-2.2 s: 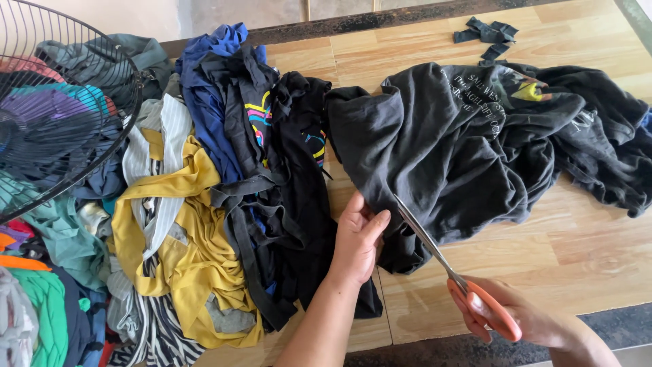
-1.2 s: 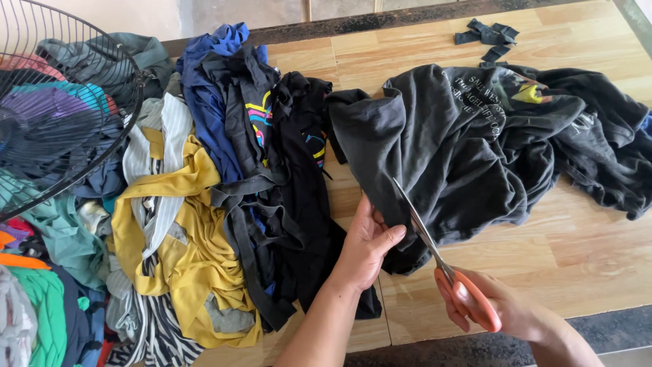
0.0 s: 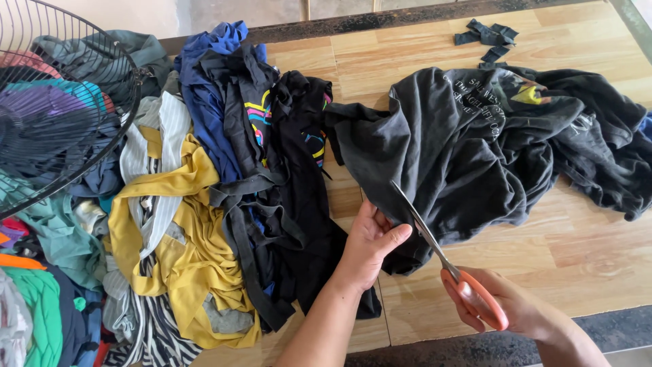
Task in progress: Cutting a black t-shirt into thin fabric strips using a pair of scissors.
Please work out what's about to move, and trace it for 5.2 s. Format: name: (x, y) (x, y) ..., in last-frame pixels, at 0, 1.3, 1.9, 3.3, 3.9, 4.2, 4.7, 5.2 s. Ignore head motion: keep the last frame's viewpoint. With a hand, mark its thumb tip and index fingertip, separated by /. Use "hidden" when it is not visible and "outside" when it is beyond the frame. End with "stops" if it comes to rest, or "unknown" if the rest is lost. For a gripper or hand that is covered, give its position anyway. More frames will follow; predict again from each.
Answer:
orange-handled scissors: (450, 268) (433, 267) (429, 268) (429, 267) (427, 263) (426, 264) (419, 260) (427, 274)
left hand: (410, 228)/(399, 191) (368, 199)/(369, 187) (369, 207)/(366, 185) (355, 194)/(368, 182) (369, 203)/(378, 191) (372, 207)/(383, 194) (378, 207)/(386, 196) (362, 195)/(346, 166)
right hand: (461, 283)/(453, 302) (439, 275)/(431, 294) (433, 281)/(426, 292) (436, 281)/(428, 292) (432, 278)/(425, 293) (432, 276)/(426, 292) (422, 273)/(418, 289) (434, 290)/(445, 310)

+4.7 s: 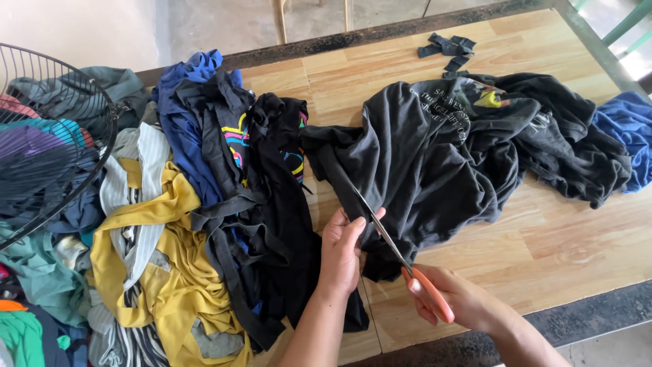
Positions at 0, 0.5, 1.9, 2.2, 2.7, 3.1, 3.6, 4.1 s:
orange-handled scissors: (405, 266) (414, 279) (507, 88) (460, 179) (428, 196) (427, 198) (430, 272) (413, 258)
black t-shirt with white lettering: (426, 165) (427, 165) (441, 181) (437, 177) (442, 180) stops
left hand: (361, 218)/(368, 207) (344, 208)/(326, 181) (349, 200)/(338, 163) (340, 203)/(333, 180) (346, 206)/(311, 171) (351, 206)/(346, 182) (364, 215)/(346, 175) (369, 218)/(353, 173)
right hand: (409, 279)/(407, 296) (422, 295)/(435, 313) (475, 116)/(497, 119) (448, 206)/(441, 206) (414, 222)/(416, 219) (416, 223)/(415, 221) (435, 292)/(440, 302) (415, 268)/(426, 293)

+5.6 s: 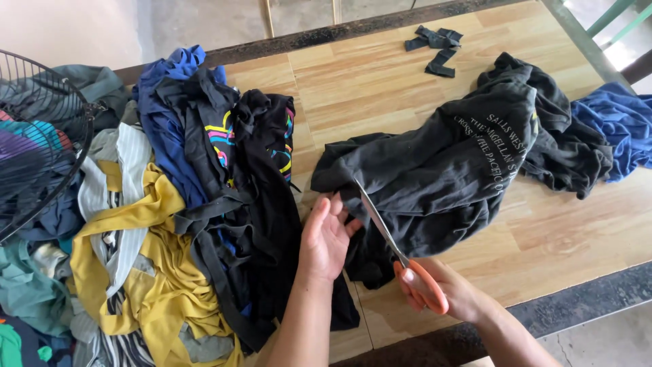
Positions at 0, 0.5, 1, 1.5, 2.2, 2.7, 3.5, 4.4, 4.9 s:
orange-handled scissors: (401, 259) (397, 263) (397, 266) (402, 263) (401, 266) (399, 266) (409, 269) (416, 272) (412, 268)
left hand: (323, 201)/(340, 183) (338, 200)/(339, 185) (339, 200)/(346, 183) (344, 209)/(353, 190) (328, 199)/(335, 190) (337, 199)/(350, 186) (366, 215)/(370, 196) (366, 219)/(352, 184) (370, 222)/(352, 182)
right hand: (404, 268)/(407, 290) (401, 275)/(400, 291) (398, 277)/(400, 296) (402, 276)/(405, 295) (400, 279)/(409, 299) (400, 281)/(415, 302) (408, 281)/(426, 304) (418, 287)/(425, 303) (415, 284)/(421, 302)

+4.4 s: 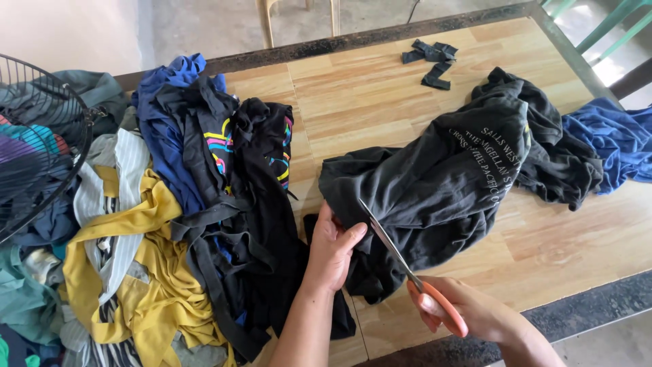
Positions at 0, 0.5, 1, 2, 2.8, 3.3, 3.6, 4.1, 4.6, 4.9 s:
orange-handled scissors: (414, 278) (410, 274) (414, 277) (415, 281) (418, 280) (420, 279) (425, 286) (423, 282) (424, 287) (421, 277)
left hand: (365, 225)/(350, 189) (369, 228)/(351, 187) (368, 221)/(362, 191) (354, 213)/(361, 200) (358, 217)/(369, 208) (364, 219)/(370, 199) (334, 210)/(345, 198) (348, 207)/(358, 218) (349, 212)/(361, 217) (352, 212)/(362, 224)
right hand: (417, 293)/(422, 309) (413, 290)/(419, 309) (415, 290)/(424, 308) (420, 296)/(433, 317) (422, 299)/(430, 317) (423, 291)/(441, 320) (426, 302)/(439, 320) (430, 302)/(440, 317) (427, 279)/(430, 290) (423, 296)/(438, 313)

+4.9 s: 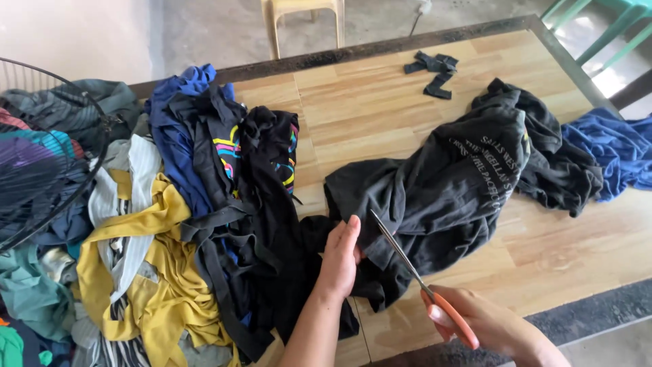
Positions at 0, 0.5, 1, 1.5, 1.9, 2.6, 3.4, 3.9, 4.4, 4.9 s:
orange-handled scissors: (424, 286) (424, 290) (425, 283) (433, 288) (441, 293) (434, 291) (434, 291) (425, 295) (419, 289) (415, 286)
left hand: (355, 221)/(365, 233) (356, 221)/(373, 226) (365, 226)/(374, 243) (374, 228)/(381, 252) (385, 235)/(396, 242) (391, 242)/(392, 262) (338, 215)/(360, 214) (345, 221)/(350, 211) (357, 224)/(359, 218) (368, 231)/(353, 204)
right hand: (426, 306)/(441, 324) (426, 307)/(441, 324) (429, 299)/(443, 323) (439, 300)/(453, 327) (447, 307)/(466, 334) (435, 302)/(447, 329) (438, 304)/(448, 329) (429, 311)/(442, 331) (424, 302)/(429, 324) (419, 300)/(419, 318)

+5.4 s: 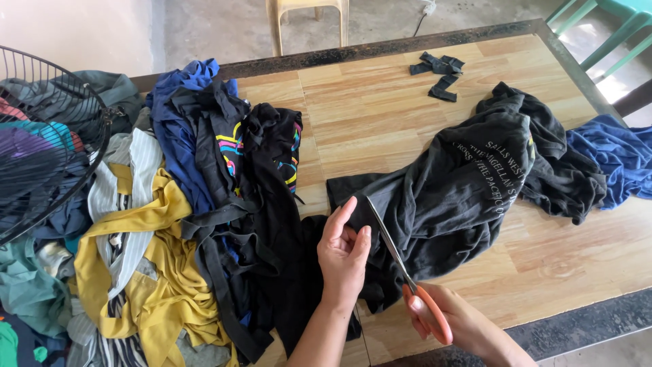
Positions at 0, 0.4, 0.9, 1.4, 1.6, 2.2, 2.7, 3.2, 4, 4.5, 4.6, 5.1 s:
orange-handled scissors: (410, 282) (408, 272) (409, 270) (413, 270) (414, 275) (413, 283) (414, 285) (399, 266) (398, 268) (478, 165) (461, 146) (565, 5)
black t-shirt with white lettering: (440, 199) (439, 198) (439, 201) (441, 200) (440, 199) (438, 198) (438, 201) (439, 198) (436, 199) (427, 199) (433, 205) (418, 173)
left hand: (371, 232)/(355, 202) (377, 234)/(364, 203) (379, 240)/(368, 207) (378, 241)/(372, 210) (377, 240)/(370, 210) (371, 229)/(366, 215) (370, 231)/(362, 206) (374, 235)/(359, 201) (375, 237)/(361, 202) (377, 233)/(381, 223) (386, 246)/(392, 234) (327, 148)/(321, 128)
right hand: (410, 294)/(406, 310) (411, 285)/(408, 306) (412, 281)/(411, 304) (415, 283)/(411, 301) (414, 285)/(411, 303) (415, 292)/(421, 318) (419, 295)/(424, 322) (399, 275)/(409, 304) (401, 280)/(404, 307) (441, 195)/(452, 202) (427, 169)/(448, 184) (495, 32)/(524, 17)

